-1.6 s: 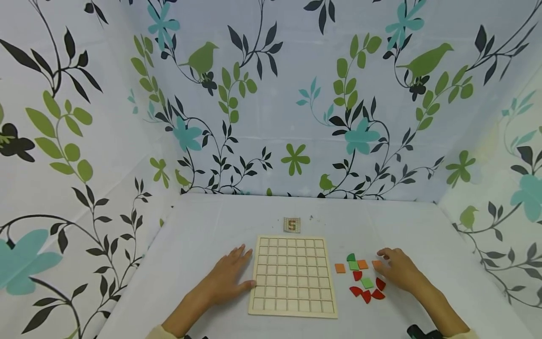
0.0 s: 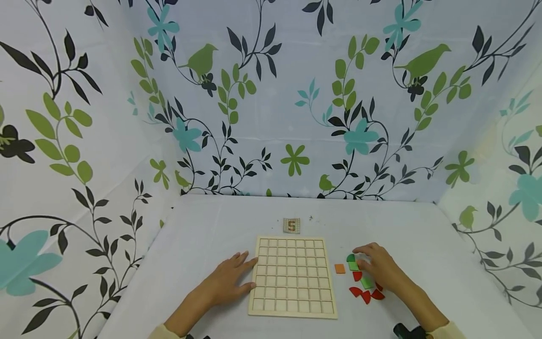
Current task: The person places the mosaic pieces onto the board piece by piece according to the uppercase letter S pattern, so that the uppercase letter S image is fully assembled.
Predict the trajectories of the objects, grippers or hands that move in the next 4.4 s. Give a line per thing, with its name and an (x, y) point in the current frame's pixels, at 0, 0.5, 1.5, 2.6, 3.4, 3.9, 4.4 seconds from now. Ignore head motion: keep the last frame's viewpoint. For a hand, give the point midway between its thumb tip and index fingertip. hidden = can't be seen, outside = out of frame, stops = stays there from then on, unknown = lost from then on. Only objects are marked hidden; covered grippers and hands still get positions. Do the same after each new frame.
dark green quarter-circle tile: (351, 257) (351, 257) (352, 253) (347, 247) (322, 242) (311, 246) (301, 252)
right hand: (349, 257) (347, 256) (349, 254) (338, 248) (316, 243) (296, 253) (294, 254)

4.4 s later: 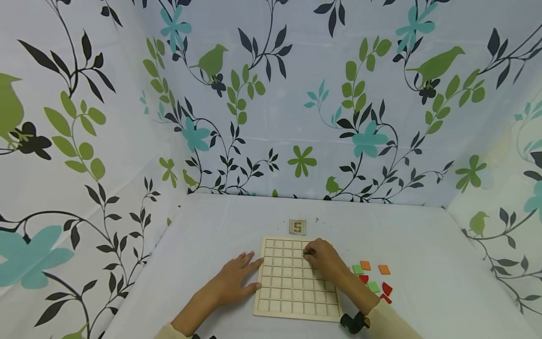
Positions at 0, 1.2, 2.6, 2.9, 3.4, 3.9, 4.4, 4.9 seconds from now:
orange square tile: (384, 269) hidden (383, 262) (378, 258) (361, 248) (333, 243) (300, 247) (297, 253)
right hand: (300, 255) (356, 254) (373, 263) (370, 259) (353, 248) (326, 243) (293, 248) (290, 255)

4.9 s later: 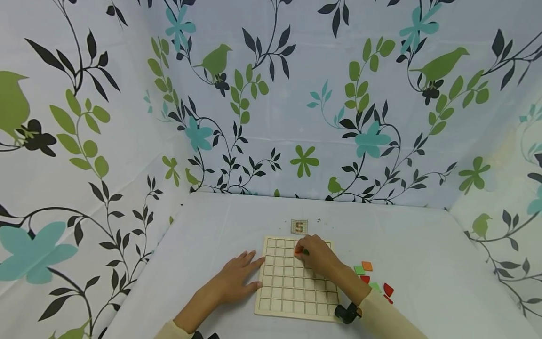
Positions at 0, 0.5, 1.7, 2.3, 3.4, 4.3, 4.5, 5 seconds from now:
red quarter-circle tile: (388, 289) (388, 289) (388, 289) (389, 286) (372, 254) (307, 240) (294, 245) (290, 251)
right hand: (291, 255) (292, 254) (377, 281) (380, 285) (362, 257) (299, 243) (287, 247) (282, 253)

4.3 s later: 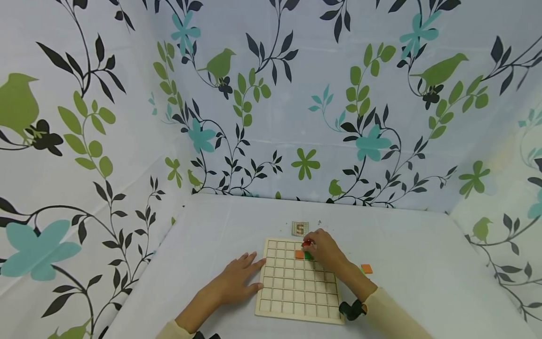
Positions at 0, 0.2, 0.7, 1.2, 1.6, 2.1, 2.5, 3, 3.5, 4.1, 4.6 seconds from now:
red quarter-circle tile: (307, 242) (295, 247) (291, 253) stops
right hand: (299, 245) (287, 249) (282, 255) (285, 257) (284, 256) (286, 255) (295, 255) (351, 258) (360, 267) (358, 265) (358, 260)

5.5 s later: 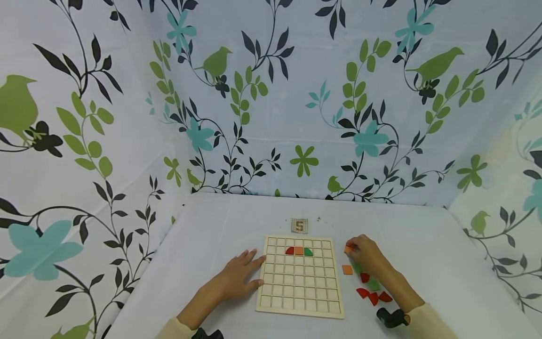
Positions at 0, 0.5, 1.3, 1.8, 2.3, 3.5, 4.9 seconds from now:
orange square tile: (348, 250) (313, 249) (290, 256) stops
red quarter-circle tile: (385, 298) (385, 298) (385, 298) (385, 298) (385, 298) (387, 294) (366, 258)
right hand: (341, 249) (307, 249) (284, 262) (282, 261) (308, 260) (377, 294) (356, 262)

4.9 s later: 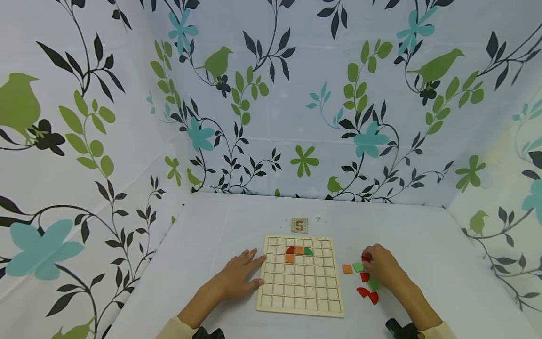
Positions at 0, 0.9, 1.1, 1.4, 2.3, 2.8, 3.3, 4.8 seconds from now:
red quarter-circle tile: (366, 258) (292, 262) (289, 266) stops
orange square tile: (347, 268) (347, 268) (347, 268) (347, 268) (347, 268) (347, 268) hidden (342, 251)
right hand: (356, 262) (286, 267) (282, 270) (282, 271) (285, 271) (288, 271) (325, 262) (334, 252)

